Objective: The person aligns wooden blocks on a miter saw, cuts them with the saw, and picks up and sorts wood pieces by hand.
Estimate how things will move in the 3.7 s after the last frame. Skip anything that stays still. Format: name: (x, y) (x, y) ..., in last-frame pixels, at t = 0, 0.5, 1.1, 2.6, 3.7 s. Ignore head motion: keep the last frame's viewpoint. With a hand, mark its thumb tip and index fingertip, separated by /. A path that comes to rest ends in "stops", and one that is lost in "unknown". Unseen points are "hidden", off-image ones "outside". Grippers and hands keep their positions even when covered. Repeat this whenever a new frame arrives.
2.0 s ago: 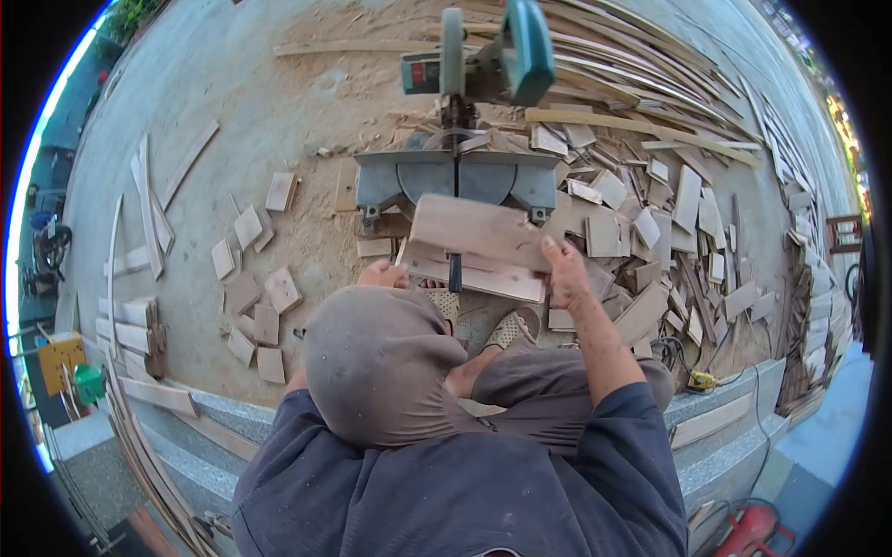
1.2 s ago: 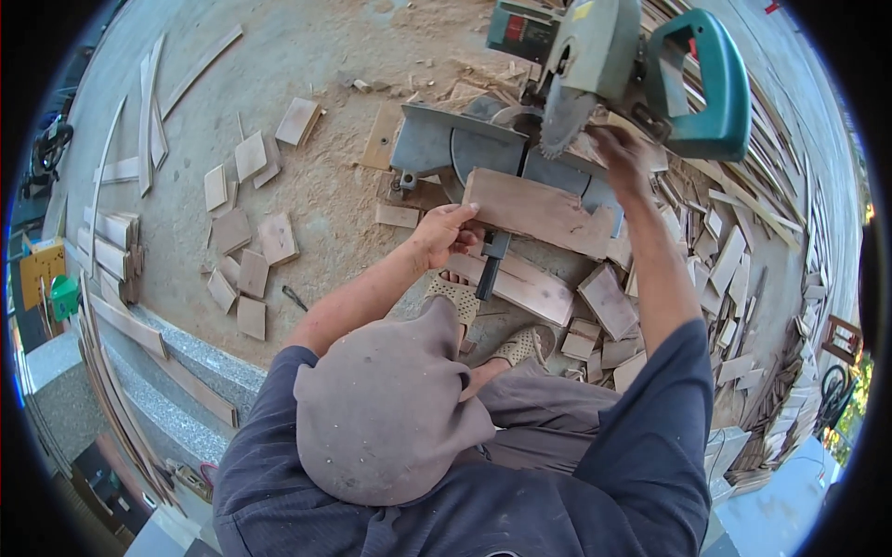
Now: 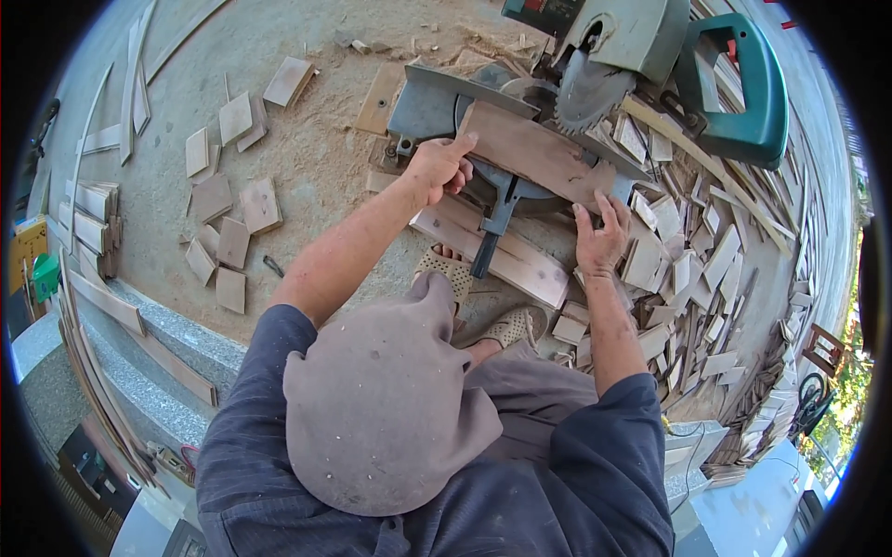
flat brown wooden block: (534, 152) (530, 150) (536, 152) (462, 115) (365, 176)
miter saw head with teal handle: (652, 58) (652, 58) (652, 58) (610, 108) (646, 51)
left hand: (474, 136)/(470, 156) (469, 131)/(468, 150) (478, 124)/(474, 145) (462, 96)/(455, 120) (338, 186)/(351, 190)

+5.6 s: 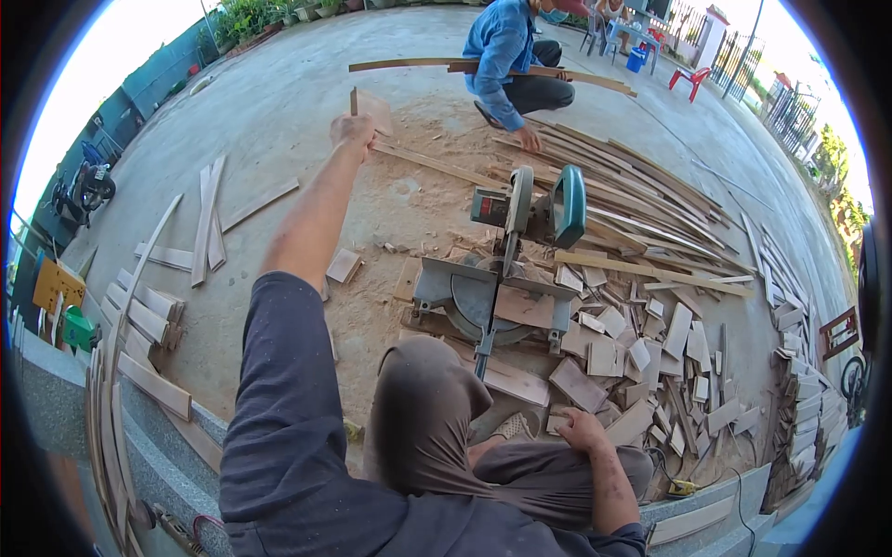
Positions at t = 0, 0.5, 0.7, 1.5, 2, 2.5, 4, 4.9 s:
flat brown wooden block: (371, 111) (371, 96) (370, 103) (389, 122) (392, 124) (391, 116) (521, 235) (525, 265)
left hand: (366, 119)/(369, 120) (363, 106)/(366, 107) (362, 112)/(364, 112) (380, 130)/(386, 133) (384, 133)/(390, 134) (380, 126)/(386, 127) (486, 250)/(494, 247) (492, 270)/(497, 270)

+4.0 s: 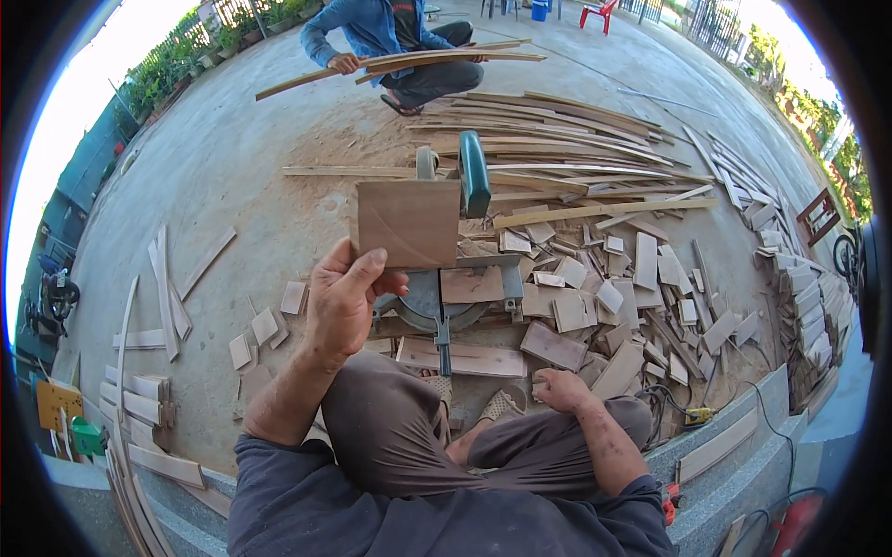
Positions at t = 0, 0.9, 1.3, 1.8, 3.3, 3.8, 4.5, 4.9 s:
flat brown wooden block: (407, 224) (431, 251) (432, 252) (429, 252) hidden (411, 239) (416, 250) (408, 242)
left hand: (374, 252)/(384, 245) (397, 267)/(404, 265) stops
right hand: (538, 394)/(540, 377) (533, 393)/(536, 375) (535, 395)/(537, 376) (533, 393)/(536, 376) (526, 408)/(529, 392) stops

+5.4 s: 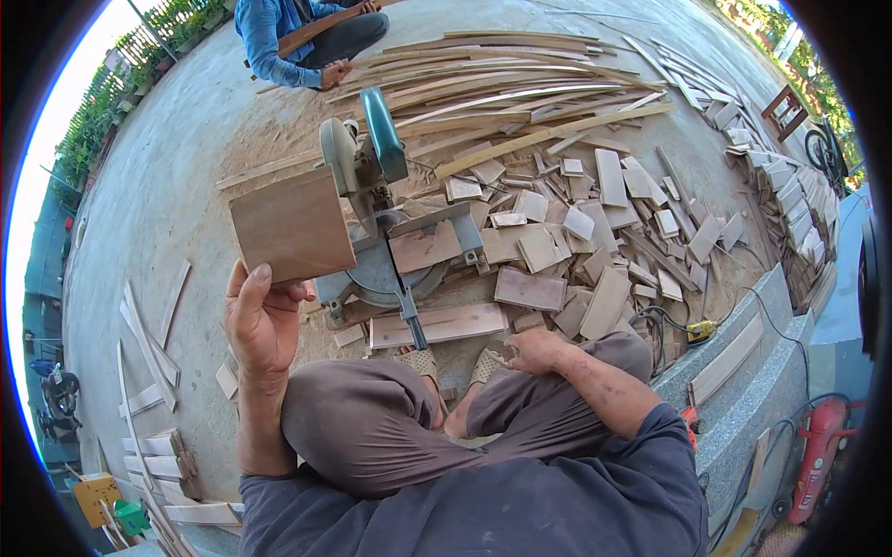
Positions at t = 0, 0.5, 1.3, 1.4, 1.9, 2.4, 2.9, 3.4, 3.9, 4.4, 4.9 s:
flat brown wooden block: (291, 226) (293, 226) (286, 229) (286, 225) (268, 218) (280, 295) (315, 290) (307, 292) (288, 369) (264, 429) (292, 396)
left hand: (262, 267)/(274, 252) (264, 264)/(275, 251) (255, 269)/(267, 250) (254, 265)/(263, 249) (247, 261)/(254, 242) (266, 322)/(269, 316) (292, 317)/(299, 316) (290, 315)/(297, 315) (292, 385)/(294, 381) (267, 441)/(268, 440) (302, 413)/(302, 413)
right hand: (513, 366)/(510, 345) (512, 368)/(509, 348) (513, 370)/(508, 352) (513, 370)/(508, 351) (513, 367)/(509, 348) (513, 364)/(510, 345) (516, 358)/(513, 336) (548, 121)/(552, 100) (561, 279)/(546, 262) (593, 321)/(589, 303) (599, 318)/(597, 304)

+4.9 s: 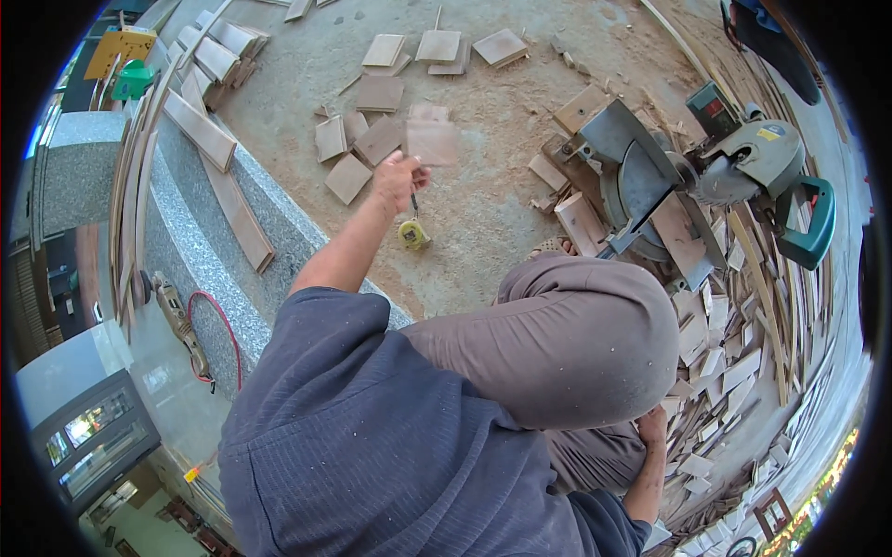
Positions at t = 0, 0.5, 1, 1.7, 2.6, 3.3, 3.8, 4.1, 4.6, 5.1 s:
flat brown wooden block: (431, 135) (397, 177) (352, 170) hidden hidden hidden hidden hidden hidden hidden
long pale wooden plank: (581, 224) (581, 224) (581, 224) (581, 224) (581, 224) (581, 224) (581, 224) (604, 304) (615, 328) (646, 353)
left hand: (418, 157)/(418, 157) (380, 187)/(381, 186) (378, 175)/(357, 171) (356, 133)/(327, 135) (409, 88)/(407, 79) (472, 69)/(459, 52) (543, 195)/(534, 201) (540, 233)/(540, 223) (543, 259)/(545, 253) (598, 302)/(597, 297)
right hand: (637, 409)/(645, 399) (641, 407)/(644, 396) (650, 405)/(658, 390) (639, 409)/(647, 397) (633, 408)/(638, 400) (631, 398)/(639, 390) (607, 300)/(589, 306) (592, 314)/(588, 312) (603, 323)/(597, 319) (640, 375)/(637, 375)

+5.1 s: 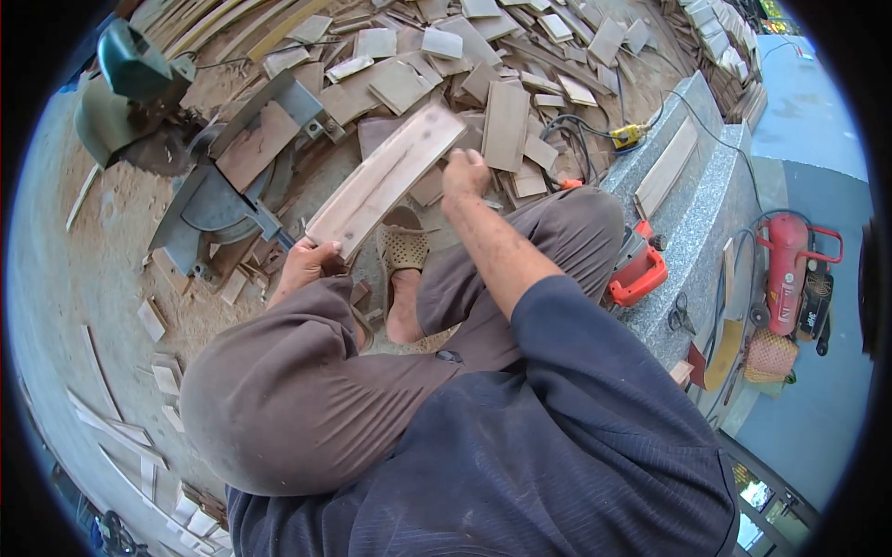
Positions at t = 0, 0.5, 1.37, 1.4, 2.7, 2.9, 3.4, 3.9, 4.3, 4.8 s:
notched wooden offcut: (256, 145) (256, 145) (350, 119) (361, 109) hidden hidden hidden hidden hidden hidden
long pale wooden plank: (386, 178) (406, 183) (389, 195) stops
short wooden plank: (379, 135) (379, 135) (379, 135) (379, 135) (379, 135) (379, 135) (381, 93) (395, 100) (339, 150) (236, 283)
left hand: (337, 241)/(338, 234) (370, 263)/(371, 265) (193, 268)/(188, 285) (191, 268)/(189, 284) (177, 263)/(179, 283) (179, 259)/(183, 278) (179, 258)/(181, 276) (181, 260)/(181, 278) (258, 232)/(272, 222) (231, 323)/(233, 316)
right hand: (451, 148)/(456, 146) (468, 156)/(481, 155) (382, 124)/(344, 114) (398, 119)/(363, 105) (469, 206)/(461, 196) (431, 147)/(418, 129) (415, 113)/(402, 79) (425, 103)/(426, 91) (366, 146)/(363, 144) (298, 240)/(304, 231)

